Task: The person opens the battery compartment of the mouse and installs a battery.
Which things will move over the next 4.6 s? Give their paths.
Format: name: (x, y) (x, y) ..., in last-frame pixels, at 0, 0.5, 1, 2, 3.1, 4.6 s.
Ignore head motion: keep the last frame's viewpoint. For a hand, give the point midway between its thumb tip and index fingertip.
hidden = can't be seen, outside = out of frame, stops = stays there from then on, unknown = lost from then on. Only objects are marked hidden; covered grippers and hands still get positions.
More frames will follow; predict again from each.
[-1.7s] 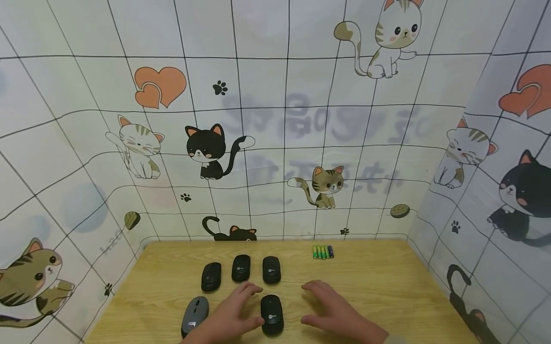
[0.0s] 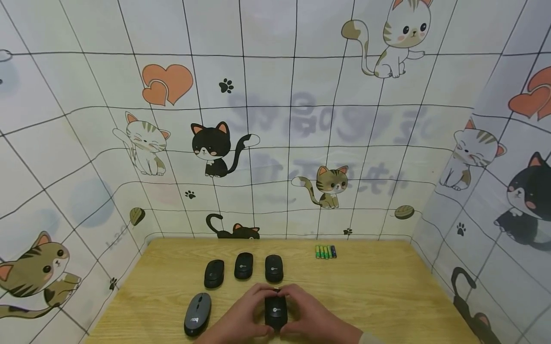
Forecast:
black wireless mouse: (275, 312) (280, 304) (282, 298) (286, 311) (285, 312) (288, 316)
black battery cover: hidden hidden hidden (286, 292) (285, 293) (294, 281)
left hand: (281, 313) (284, 306) (282, 295) (287, 293) (287, 298) (291, 303)
right hand: (280, 313) (286, 306) (288, 296) (291, 290) (289, 297) (299, 282)

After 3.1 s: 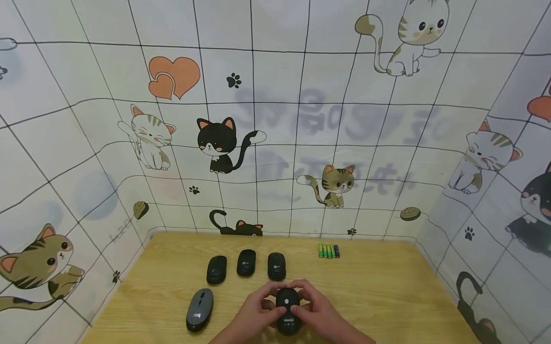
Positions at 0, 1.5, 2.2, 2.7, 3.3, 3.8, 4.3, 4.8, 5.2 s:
black battery cover: (288, 292) (297, 280) (315, 270) (326, 272) (337, 270) stops
right hand: (292, 296) (302, 282) (318, 271) (329, 271) (339, 271) (341, 271) (343, 270) (343, 254) (340, 246)

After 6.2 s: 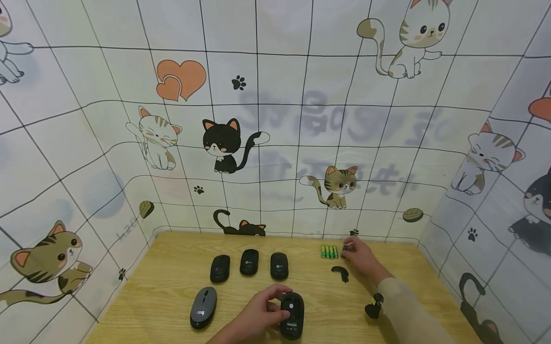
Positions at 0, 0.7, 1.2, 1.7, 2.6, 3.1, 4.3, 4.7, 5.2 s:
black wireless mouse: (292, 315) (291, 314) (290, 312) (290, 313) (291, 311) (291, 306) stops
dark blue battery: (345, 248) (336, 255) (319, 274) (306, 289) (297, 297) stops
right hand: (346, 248) (340, 252) (321, 270) (307, 285) (297, 298) (297, 291) stops

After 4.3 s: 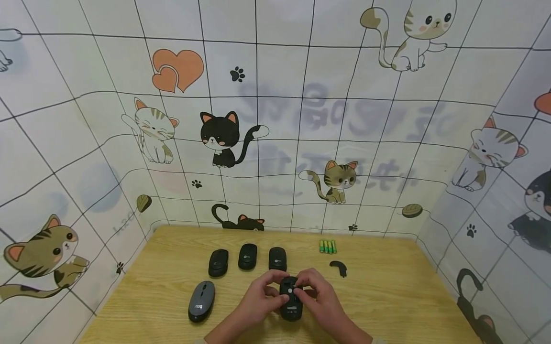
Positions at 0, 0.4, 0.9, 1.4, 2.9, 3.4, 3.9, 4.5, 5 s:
black wireless mouse: (291, 299) (292, 299) (293, 299) (293, 300) (302, 292) (310, 283) (320, 272) (324, 272) (324, 272)
dark blue battery: (295, 289) (297, 288) (297, 289) (297, 290) (305, 286) (314, 275) (324, 265) stops
left hand: (293, 287) (294, 288) (295, 289) (294, 287) (303, 290) (311, 281) (321, 270) stops
right hand: (298, 287) (299, 285) (299, 284) (299, 285) (305, 292) (315, 283) (325, 272) stops

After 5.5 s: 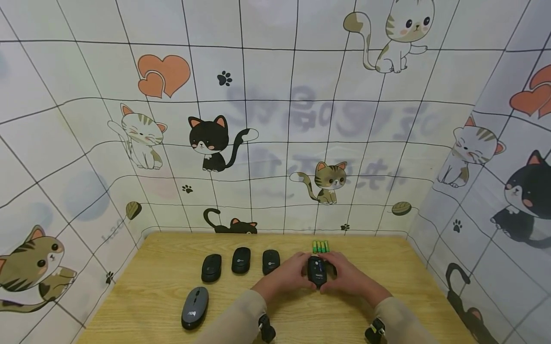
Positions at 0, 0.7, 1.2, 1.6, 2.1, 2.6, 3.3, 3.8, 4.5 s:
black wireless mouse: (270, 261) (270, 261) (270, 261) (271, 262) (270, 263) (271, 263) (275, 265) (277, 273) (281, 281)
left hand: (318, 270) (305, 262) (282, 259) (274, 260) (275, 266) (276, 266) (277, 266) (280, 272) (285, 279)
right hand: (322, 272) (314, 265) (291, 262) (280, 260) (273, 266) (275, 268) (279, 266) (282, 272) (285, 283)

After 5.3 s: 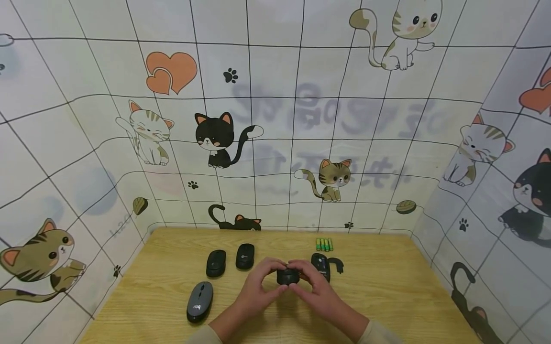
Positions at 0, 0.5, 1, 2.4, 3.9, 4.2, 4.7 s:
black wireless mouse: (288, 276) (287, 274) (288, 283) (290, 289) (290, 297) stops
black battery cover: hidden hidden (289, 270) (291, 273) (303, 262) (306, 264) (322, 265)
left hand: (290, 276) (290, 275) (291, 273) (293, 277) (294, 288) stops
right hand: (292, 275) (293, 273) (293, 272) (294, 276) (306, 271) (310, 273) (327, 272)

